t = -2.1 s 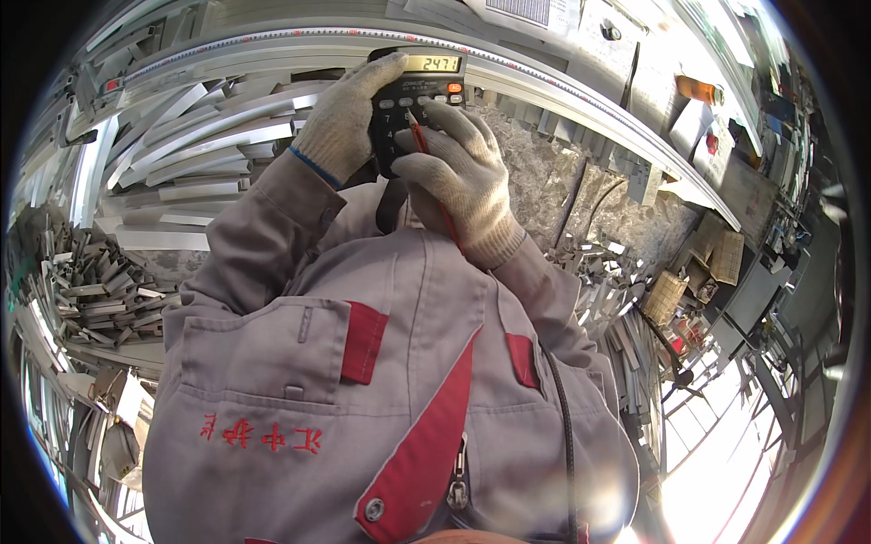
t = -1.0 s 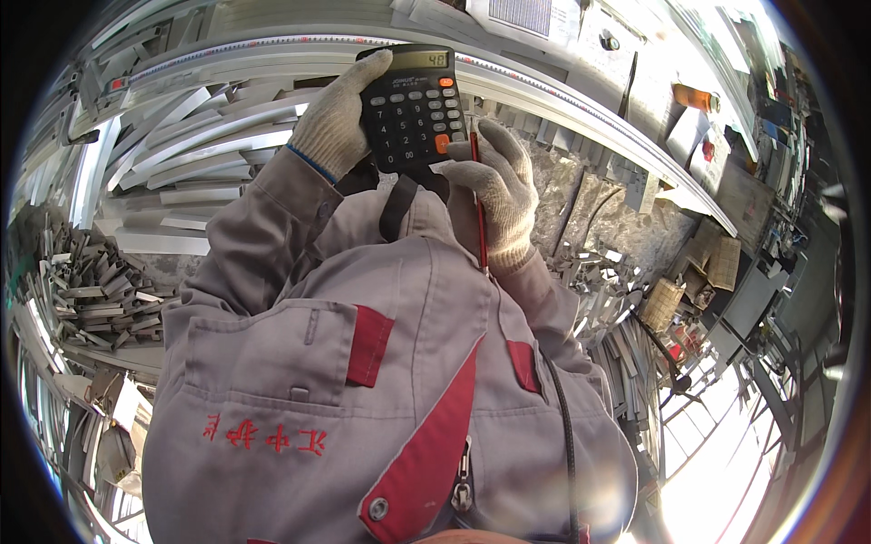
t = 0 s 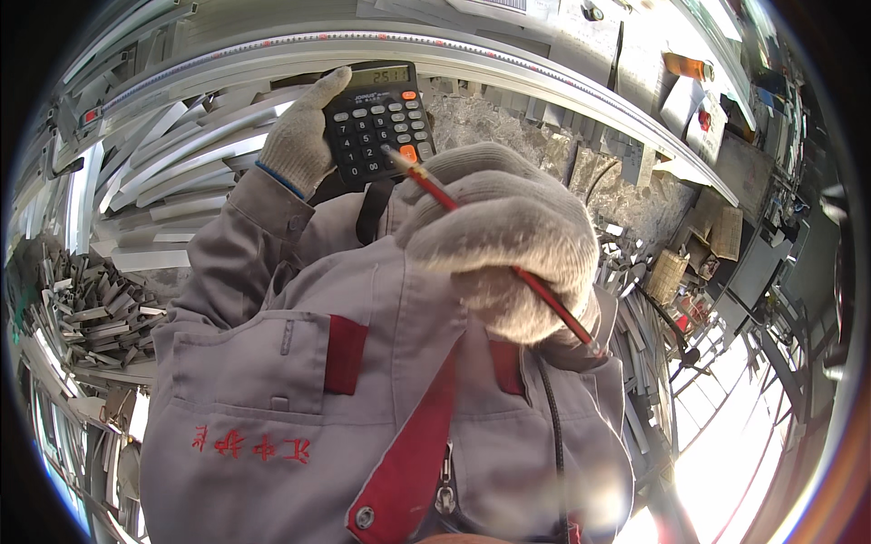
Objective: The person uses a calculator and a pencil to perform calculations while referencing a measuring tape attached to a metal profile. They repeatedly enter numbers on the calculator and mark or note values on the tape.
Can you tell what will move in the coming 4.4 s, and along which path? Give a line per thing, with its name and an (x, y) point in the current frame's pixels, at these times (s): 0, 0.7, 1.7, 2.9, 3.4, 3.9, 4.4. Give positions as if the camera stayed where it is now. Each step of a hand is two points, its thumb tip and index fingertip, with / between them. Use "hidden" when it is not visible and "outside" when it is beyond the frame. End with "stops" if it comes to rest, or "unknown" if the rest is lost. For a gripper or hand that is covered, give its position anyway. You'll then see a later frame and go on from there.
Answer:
black calculator: (378, 122) (384, 129) (403, 121) (358, 109) (369, 107) (380, 107) (390, 112)
red pencil: (493, 249) (548, 148) (510, 137) (432, 168) (441, 150) (432, 152) (433, 157)
left hand: (346, 65)/(378, 75) (343, 84)/(370, 90) (363, 86)/(387, 86) (339, 61)/(361, 76) (351, 61)/(362, 74) (367, 63)/(373, 71) (378, 70)/(387, 75)
right hand: (433, 281)/(422, 252) (552, 170)/(514, 115) (478, 119)/(458, 102) (414, 149)/(408, 127) (418, 130)/(414, 111) (414, 134)/(409, 113) (412, 143)/(408, 124)

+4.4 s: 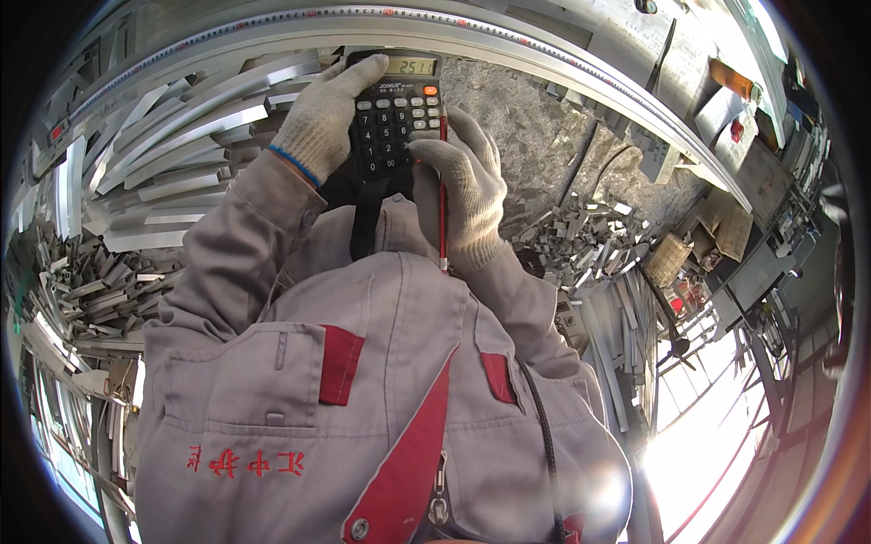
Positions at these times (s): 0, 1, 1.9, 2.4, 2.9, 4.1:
black calculator: (395, 116) (395, 107) (371, 118) (380, 125) (381, 124) (375, 120)
red pencil: (444, 188) (421, 190) (442, 196) (528, 187) (582, 137) (508, 11)
left hand: (381, 62)/(392, 66) (371, 51)/(389, 55) (344, 66)/(356, 78) (354, 72)/(365, 86) (358, 74)/(372, 81) (355, 78)/(375, 82)
right hand: (420, 163)/(415, 149) (396, 175)/(389, 163) (425, 172)/(420, 163) (502, 155)/(501, 125) (544, 92)/(536, 75) (451, 9)/(445, 6)

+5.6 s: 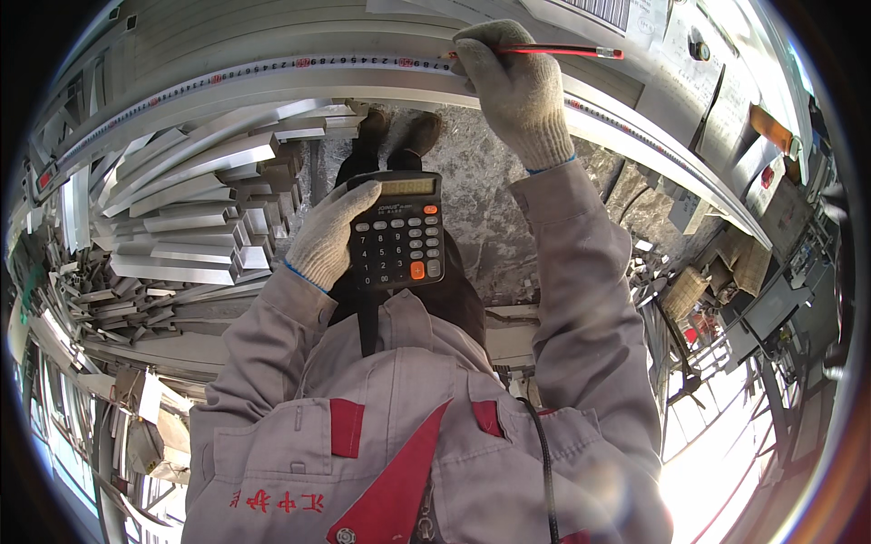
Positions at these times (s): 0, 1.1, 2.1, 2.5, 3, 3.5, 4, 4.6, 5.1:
black calculator: (395, 230) (378, 231) (364, 244) (373, 255) (372, 262) (363, 271) (357, 265) (360, 263) (361, 272)
red pencil: (533, 49) (563, 48) (583, 163) (499, 268) (481, 293) (462, 318) (457, 318) (455, 312) (456, 307)
left hand: (370, 186)/(385, 184) (351, 189)/(365, 183) (322, 194)/(351, 189) (340, 202)/(373, 203) (344, 210)/(365, 210) (336, 221)/(359, 215) (325, 213)/(352, 209) (335, 216)/(353, 209) (339, 224)/(358, 212)
right hand: (461, 45)/(459, 42) (505, 25)/(494, 21) (545, 129)/(536, 114) (469, 238)/(458, 219) (446, 262)/(437, 245) (429, 285)/(424, 267) (421, 290)/(418, 271) (418, 285)/(418, 266) (419, 281)/(419, 263)

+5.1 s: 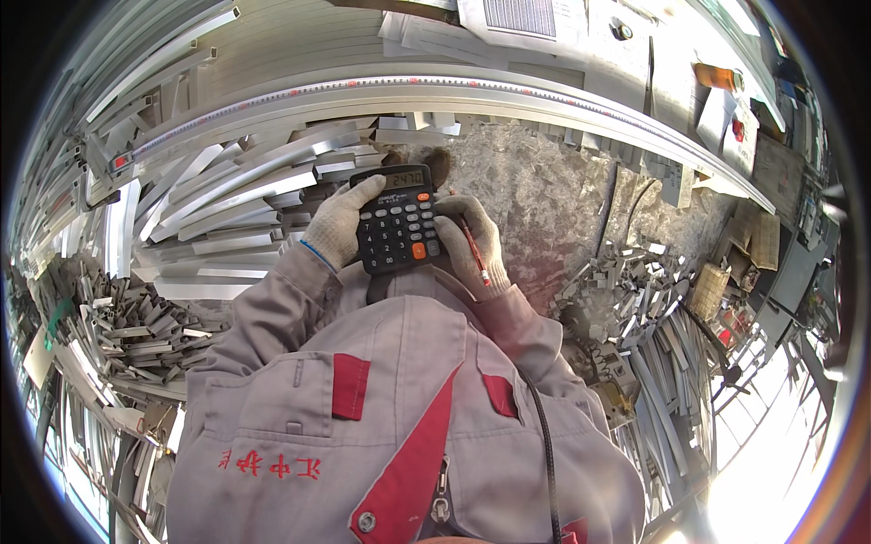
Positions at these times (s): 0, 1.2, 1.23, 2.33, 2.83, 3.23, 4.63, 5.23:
black calculator: (396, 219) (397, 215) (397, 215) (389, 231) (385, 228) (383, 213) (397, 174) (393, 171)
red pencil: (471, 242) (475, 238) (475, 238) (477, 100) (485, 102) (515, 155) (406, 234) (431, 250)
left hand: (381, 179)/(392, 178) (382, 177)/(390, 175) (381, 176)/(389, 174) (369, 197)/(378, 199) (367, 196)/(375, 196) (360, 178)/(371, 177) (388, 134)/(397, 133) (371, 131)/(378, 134)
right hand: (440, 223)/(438, 210) (444, 219)/(439, 201) (446, 216)/(441, 198) (445, 83)/(449, 78) (453, 83)/(456, 78) (482, 124)/(472, 114) (388, 234)/(378, 222) (409, 244)/(404, 233)

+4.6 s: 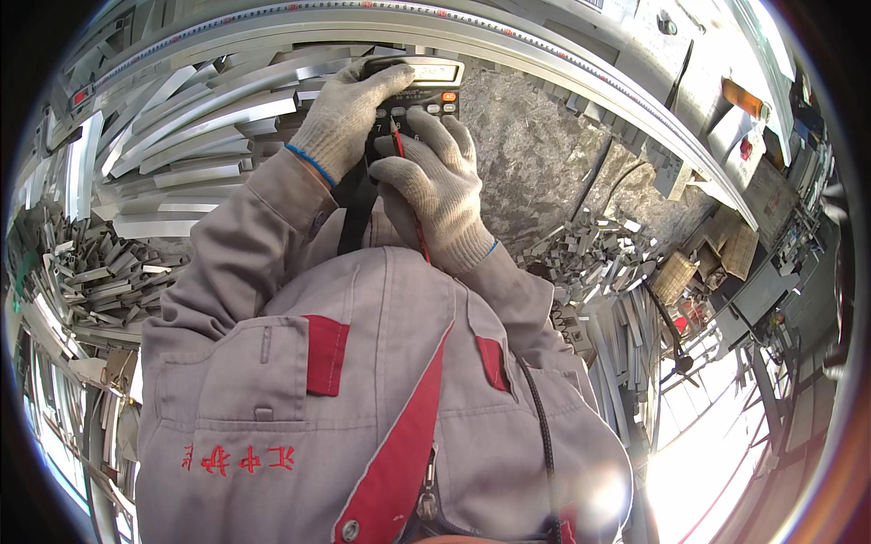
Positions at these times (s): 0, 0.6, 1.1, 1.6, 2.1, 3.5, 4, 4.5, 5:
black calculator: (406, 116) (399, 110) (404, 118) (395, 125) (392, 127) (394, 133) (393, 133) (391, 132) (387, 125)
red pencil: (410, 188) (437, 210) (485, 218) (509, 208) (561, 145) (483, 30) (485, 29) (491, 30) (536, 107)
left hand: (404, 67)/(413, 68) (382, 61)/(387, 65) (390, 73)/(388, 73) (377, 76)/(376, 77) (376, 82)/(379, 84) (373, 93)/(380, 91) (370, 93)/(378, 91) (368, 91)/(375, 91) (363, 85)/(368, 84)
right hand: (386, 185)/(379, 171) (410, 199)/(410, 189) (462, 191)/(465, 182) (485, 173)/(487, 140) (521, 102)/(521, 84) (448, 12)/(452, 6) (451, 12)/(454, 8) (459, 16)/(459, 8) (513, 80)/(508, 64)

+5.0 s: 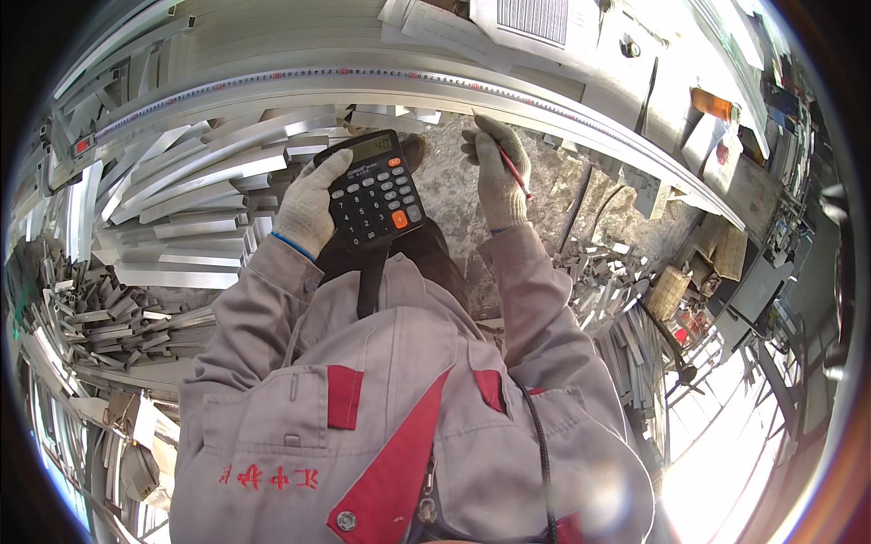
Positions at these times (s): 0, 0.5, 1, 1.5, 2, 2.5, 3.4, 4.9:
black calculator: (369, 189) (373, 176) (398, 160) (381, 185) (347, 162) (343, 157) (446, 146) (462, 153)
red pencil: (505, 158) (499, 246) (572, 204) (594, 200) (597, 231) (600, 274) (591, 227) (605, 216)
left hand: (344, 152)/(349, 150) (349, 137)/(354, 142) (363, 126)/(372, 128) (337, 165)/(345, 161) (300, 139)/(320, 134) (300, 126)/(320, 126) (414, 94)/(419, 97) (449, 98)/(445, 107)
right hand: (481, 135)/(476, 119) (481, 221)/(476, 204) (552, 179)/(546, 166) (575, 178)/(569, 164) (586, 208)/(583, 190) (583, 254)/(584, 230) (559, 214)/(574, 202) (588, 202)/(584, 167)

